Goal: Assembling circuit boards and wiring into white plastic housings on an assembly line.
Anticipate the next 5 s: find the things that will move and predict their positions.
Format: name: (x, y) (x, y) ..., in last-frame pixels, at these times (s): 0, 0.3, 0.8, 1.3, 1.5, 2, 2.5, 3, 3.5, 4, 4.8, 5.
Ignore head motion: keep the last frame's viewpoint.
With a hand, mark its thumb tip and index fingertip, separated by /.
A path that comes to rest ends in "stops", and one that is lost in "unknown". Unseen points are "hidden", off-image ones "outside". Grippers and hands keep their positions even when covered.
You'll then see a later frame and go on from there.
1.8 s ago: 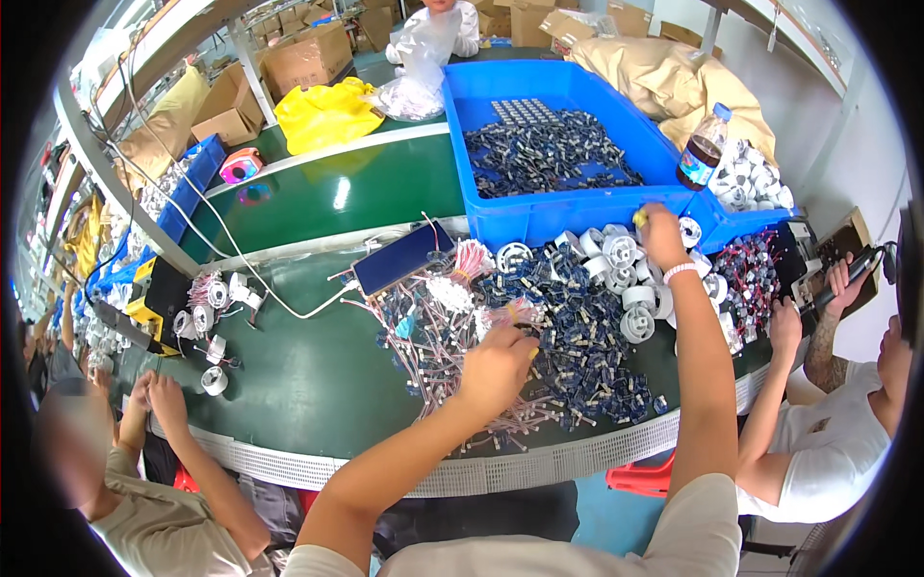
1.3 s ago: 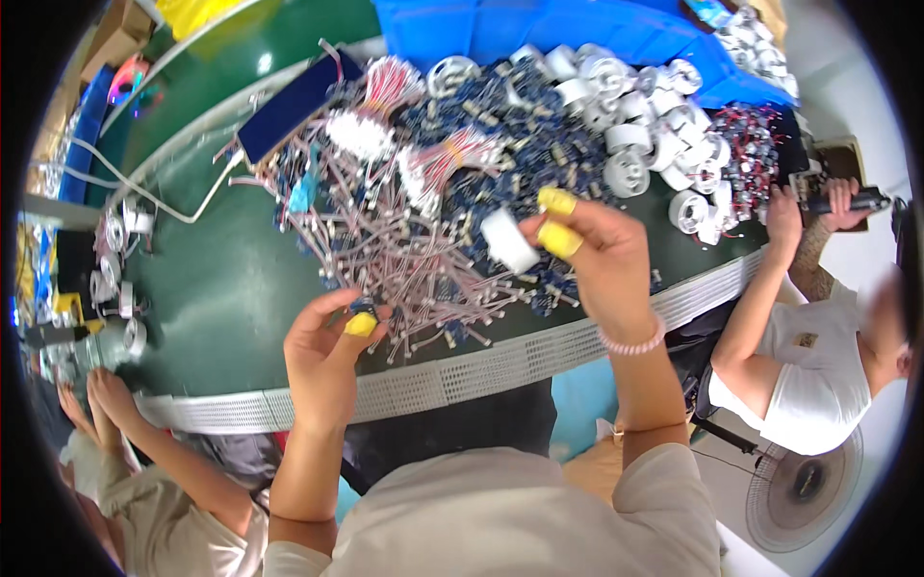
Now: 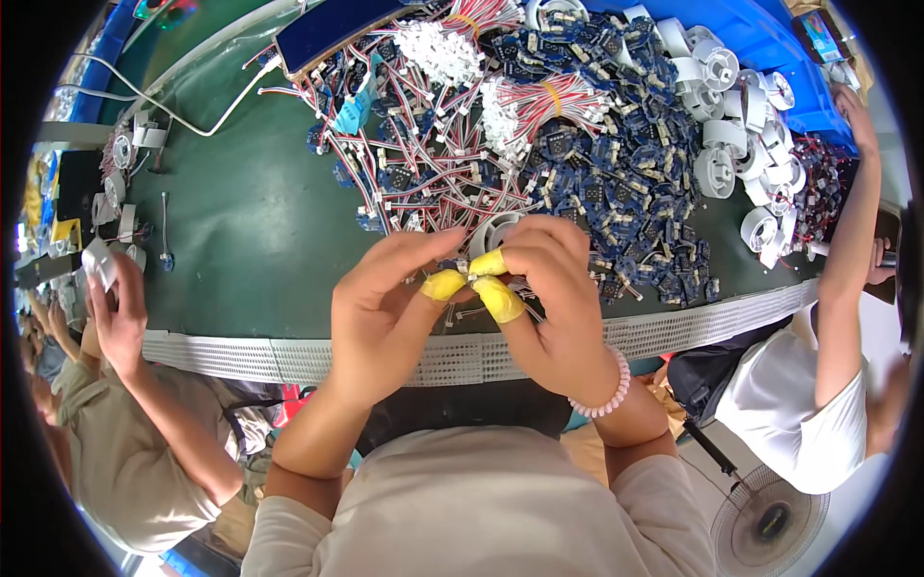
white round plastic housing: (498, 235) (500, 242) (491, 280) (504, 282) (494, 286) (486, 293) (473, 328) (457, 339) (463, 289) (479, 283) (439, 344) (302, 307)
small blue circuit board: (452, 268) (457, 287) (456, 288) (396, 266) (412, 262) (451, 279) (475, 334) (442, 340) (427, 291) (434, 257) (440, 337) (234, 295)
red and white connector wire: hidden hidden hidden hidden hidden hidden hidden hidden (519, 320) (484, 262) (459, 339) hidden
left hand: (446, 281)/(463, 241) (449, 300)/(464, 273) (444, 296)/(461, 273) (408, 280)/(409, 247) (419, 278)/(425, 247) (439, 295)/(454, 268) (463, 343)/(463, 352) (434, 349)/(426, 349) (429, 315)/(422, 281) (431, 281)/(432, 247) (434, 340)/(431, 334) (233, 303)/(214, 283)
right hand: (492, 295)/(491, 267) (493, 303)/(490, 275) (488, 309)/(488, 294) (432, 218)/(421, 201) (477, 259)/(471, 241) (482, 295)/(490, 277) (507, 357)/(496, 345) (605, 202)/(604, 165) (545, 314)/(531, 302) (481, 282)/(473, 256) (478, 344)/(480, 333) (734, 175)/(742, 167)

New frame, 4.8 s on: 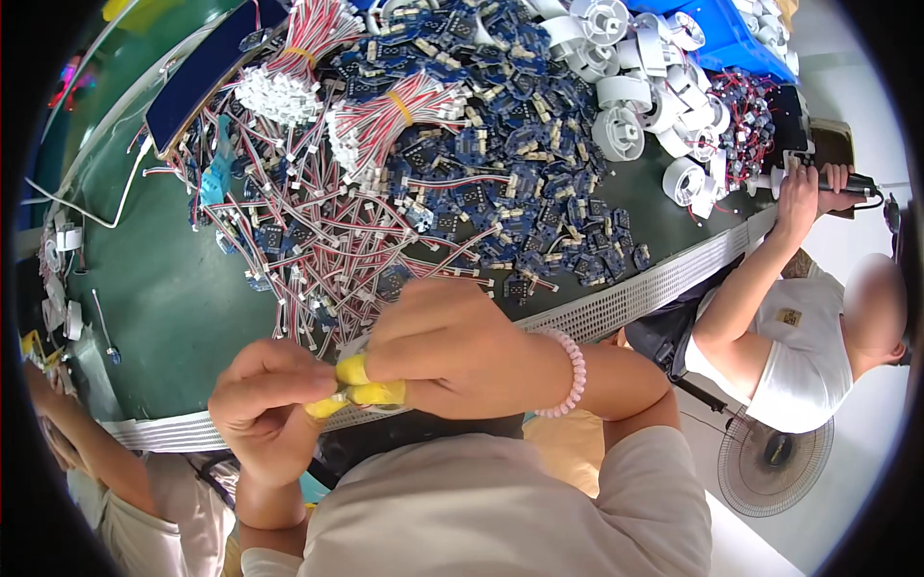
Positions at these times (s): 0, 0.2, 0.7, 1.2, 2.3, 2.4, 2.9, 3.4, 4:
white round plastic housing: (370, 375) (242, 364) (75, 319) stops
small blue circuit board: (332, 392) (162, 386) (108, 348) (108, 348) hidden hidden hidden hidden hidden
white round plastic housing: (618, 134) (618, 134) (610, 152) (493, 250) (456, 318) (459, 310) (435, 285) (424, 312) (409, 310)
small blue circuit board: hidden hidden (398, 279) (388, 293) hidden hidden hidden (384, 337) (354, 285)
left hand: (336, 391)/(328, 388) (165, 392)/(144, 379) (394, 316)/(398, 285) (377, 309)/(387, 276) (425, 316)/(426, 263) (420, 320)/(418, 261) (401, 338)/(399, 307) (366, 344)/(375, 325) (359, 305)/(361, 263)
right hand: (375, 388)/(371, 378) (639, 133)/(647, 123) (592, 185)/(641, 133) (480, 310)/(511, 234) (438, 296)/(459, 272) (433, 301)/(458, 272) (444, 321)/(436, 296) (425, 340)/(400, 319) (411, 290)/(397, 232)

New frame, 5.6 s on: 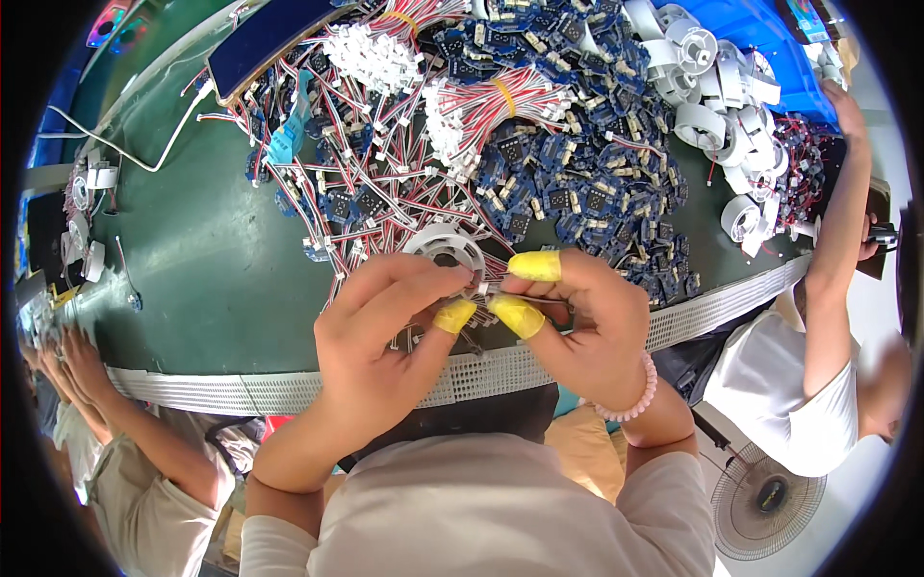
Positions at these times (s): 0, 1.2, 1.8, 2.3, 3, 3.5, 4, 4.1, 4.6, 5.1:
white round plastic housing: (443, 257) (422, 254) (408, 305) (174, 265) (131, 196) (131, 196) hidden hidden hidden hidden
small blue circuit board: (465, 294) (422, 296) (407, 405) (144, 274) hidden hidden hidden hidden hidden hidden
red and white connector wire: (531, 299) (481, 297) (487, 368) (182, 236) hidden hidden hidden hidden hidden hidden
white round plastic housing: (699, 127) (699, 127) (699, 127) (699, 127) (638, 195) (484, 275) (475, 262) (480, 259) (480, 296) (464, 288)
small blue circuit board: hidden hidden hidden hidden (562, 214) (403, 290) (420, 281) (432, 281) (463, 273) (395, 264)
left hand: (455, 306)/(466, 277) (416, 312)/(432, 277) (402, 386)/(421, 382) (144, 296)/(131, 265) (475, 265)/(485, 248) (416, 312)/(409, 261) (420, 302)/(438, 274) (424, 307)/(441, 280) (425, 297)/(440, 274) (414, 286)/(422, 253)
right hand: (505, 304)/(515, 261) (457, 314)/(463, 288) (447, 384)/(447, 370) (717, 192)/(716, 181) (630, 231)/(629, 203) (507, 301)/(501, 264) (476, 306)/(464, 277) (474, 306)/(468, 281) (489, 287)/(479, 255) (499, 254)/(482, 215)

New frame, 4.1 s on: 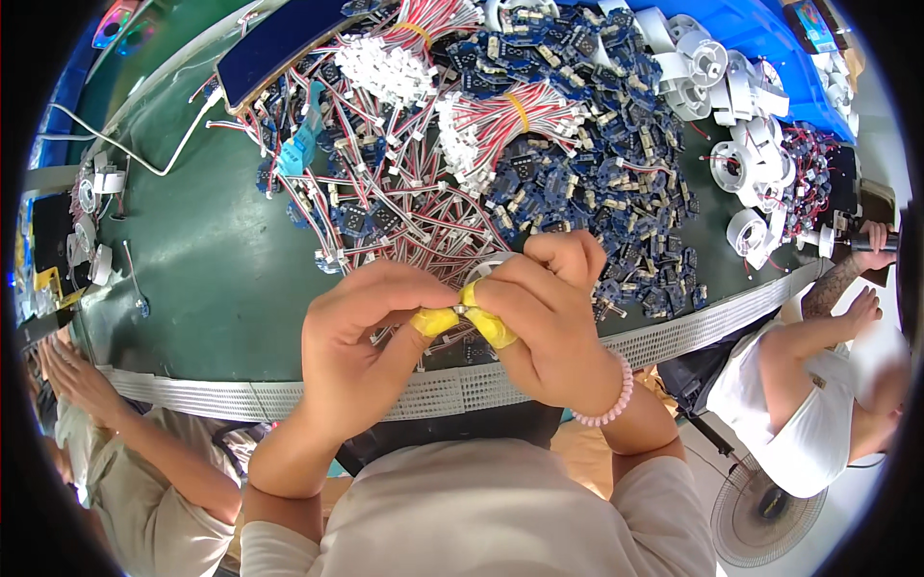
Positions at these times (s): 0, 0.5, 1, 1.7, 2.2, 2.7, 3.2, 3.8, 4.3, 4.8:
white round plastic housing: (491, 274) (491, 311) (476, 303) (471, 316) (471, 327) (467, 324) (433, 375) (125, 260) (99, 228) (99, 228)
small blue circuit board: (450, 309) (460, 300) (428, 285) (433, 287) (443, 298) (436, 296) (456, 361) hidden hidden (117, 248)
red and white connector wire: hidden hidden (517, 259) (483, 278) (564, 243) (488, 298) (509, 255) hidden hidden (123, 202)
blue circuit board with attached wire: (141, 306) (141, 306) (141, 306) (141, 306) (141, 306) (141, 306) (141, 306) (141, 306) (235, 267) (429, 308)
white round plastic housing: hidden hidden hidden hidden hidden hidden hidden (781, 87) (771, 89) (481, 274)
left hand: (434, 320)/(452, 294) (435, 310)/(451, 288) (424, 299)/(433, 267) (432, 308)/(441, 262) (442, 317)/(449, 286) (432, 317)/(438, 273) (442, 366)/(462, 353) (138, 275)/(113, 260) (236, 284)/(225, 265) (425, 325)/(443, 285)
right hand: (484, 319)/(478, 295) (500, 301)/(491, 270) (510, 268)/(494, 230) (489, 295)/(495, 275) (486, 312)/(479, 289) (480, 308)/(478, 291) (486, 358)/(487, 345) (761, 165)/(777, 156) (776, 81)/(778, 66) (488, 328)/(484, 298)

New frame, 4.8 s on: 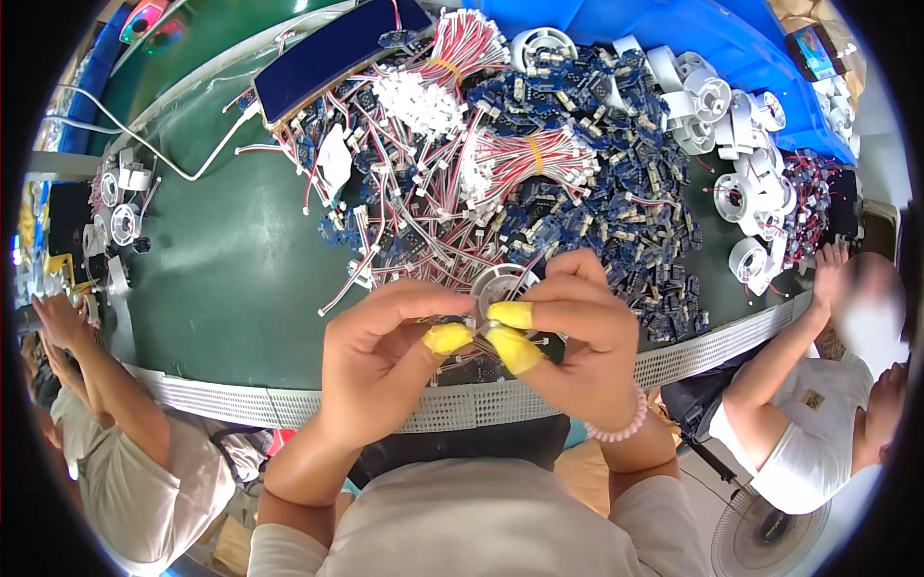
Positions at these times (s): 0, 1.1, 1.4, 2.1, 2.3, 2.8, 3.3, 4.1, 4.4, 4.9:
blue circuit board with attached wire: (456, 322) (289, 395) (169, 286) (191, 303) stops
white round plastic housing: (504, 293) (372, 366) (196, 268) (180, 255) stops
small blue circuit board: hidden hidden hidden hidden hidden (539, 328) (444, 309) (489, 341) (481, 358) (496, 361)
red and white connector wire: hidden hidden hidden (538, 333) (594, 296) (575, 333) (495, 319) (526, 350) (522, 366) (535, 376)
left hand: (449, 339)/(469, 302) (292, 398)/(284, 390) (182, 285)/(166, 259) (504, 351)/(536, 322) (521, 316)/(568, 274) (500, 331)/(527, 305) (436, 330)/(445, 291) (466, 359)/(487, 332) (464, 365)/(483, 343) (479, 367)/(501, 348)
right hand: (506, 343)/(504, 315) (543, 347)/(533, 310) (663, 299)/(692, 252) (533, 351)/(538, 311) (629, 316)/(631, 292) (567, 337)/(571, 310) (484, 331)/(485, 310) (499, 357)/(513, 343) (501, 365)/(509, 356) (505, 375)/(527, 371)

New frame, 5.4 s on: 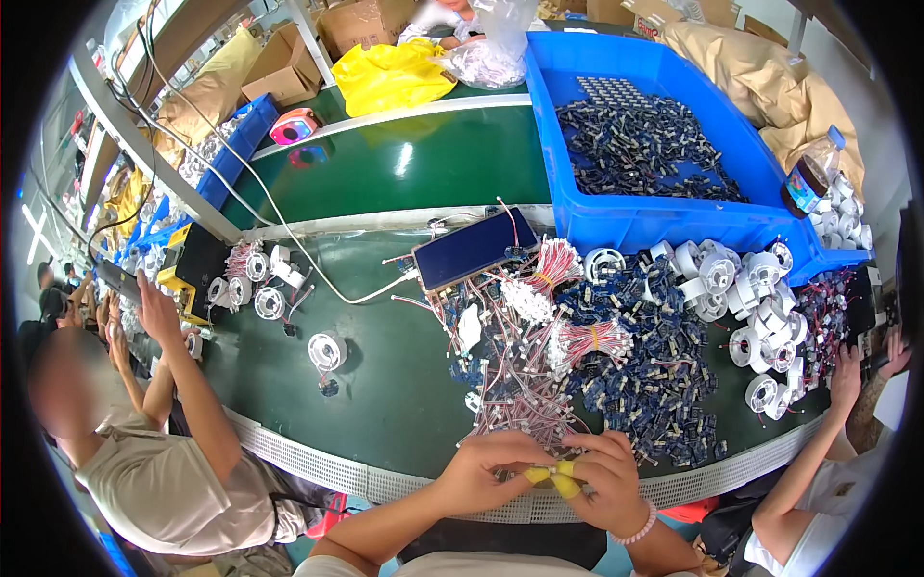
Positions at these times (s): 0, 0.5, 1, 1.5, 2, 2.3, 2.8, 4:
small blue circuit board: (547, 467) (548, 468) (546, 457) (550, 438) (564, 461) (572, 448) (519, 430) (545, 422)
red and white connector wire: (575, 480) (575, 483) (577, 474) (582, 459) (580, 475) (589, 453) (525, 425) hidden
left hand: (537, 474)/(552, 458) (537, 475)/(554, 457) (532, 470)/(547, 455) (536, 456)/(553, 438) (526, 472)/(548, 461) (535, 458)/(551, 447) (497, 436)/(508, 423) (531, 432)/(541, 419)
right hand: (555, 478)/(567, 475) (550, 482)/(568, 480) (558, 477)/(565, 467) (555, 462)/(567, 452) (556, 476)/(565, 475) (566, 462)/(570, 446) (768, 237)/(772, 231) (556, 438)/(558, 423)

